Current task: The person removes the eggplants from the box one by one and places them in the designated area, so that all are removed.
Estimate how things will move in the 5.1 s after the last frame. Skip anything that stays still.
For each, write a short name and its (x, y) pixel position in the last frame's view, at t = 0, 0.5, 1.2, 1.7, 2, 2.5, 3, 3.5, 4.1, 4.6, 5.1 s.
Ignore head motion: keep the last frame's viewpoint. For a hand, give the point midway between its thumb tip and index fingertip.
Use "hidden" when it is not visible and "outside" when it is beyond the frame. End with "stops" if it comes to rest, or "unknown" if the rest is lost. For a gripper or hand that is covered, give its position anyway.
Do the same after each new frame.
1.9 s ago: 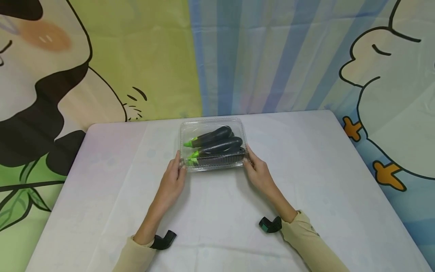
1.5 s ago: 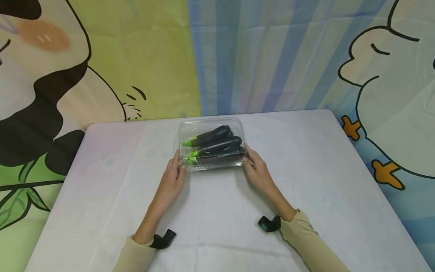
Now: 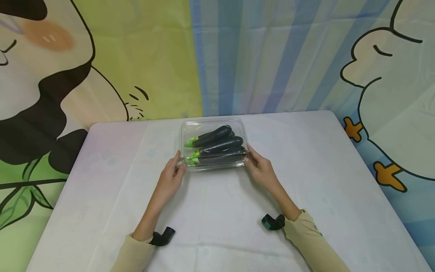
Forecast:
clear plastic box lid: (213, 141) (214, 140) (214, 139) (214, 139) (213, 138) (213, 135) (211, 128) (211, 126) (212, 113) (212, 106) (212, 101)
right hand: (244, 151) (245, 152) (244, 152) (246, 148) (245, 147) (245, 142) (243, 132) (244, 127) (245, 113) (243, 104) (242, 94)

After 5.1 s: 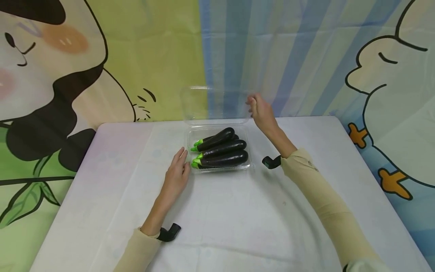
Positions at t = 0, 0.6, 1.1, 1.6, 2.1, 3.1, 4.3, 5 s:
dark eggplant with green stem: (222, 159) (222, 159) (222, 159) (222, 159) (222, 159) (221, 160) (224, 158) (226, 148)
right hand: (247, 98) (245, 92) (248, 92) (256, 87) (225, 139) (213, 164) (215, 165) (221, 152)

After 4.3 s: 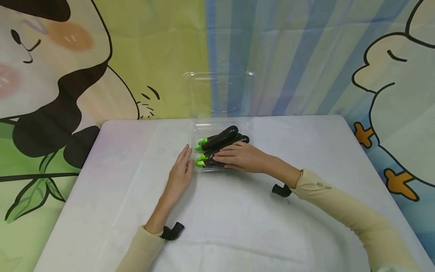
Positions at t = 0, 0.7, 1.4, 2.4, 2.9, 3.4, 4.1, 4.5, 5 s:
dark eggplant with green stem: (227, 156) (229, 147) (241, 141) (262, 133) (269, 129) (272, 131) (276, 132) (272, 134) (268, 133)
right hand: (218, 163) (225, 150) (240, 142) (265, 132) (269, 129) (271, 132) (276, 133) (272, 136) (268, 131)

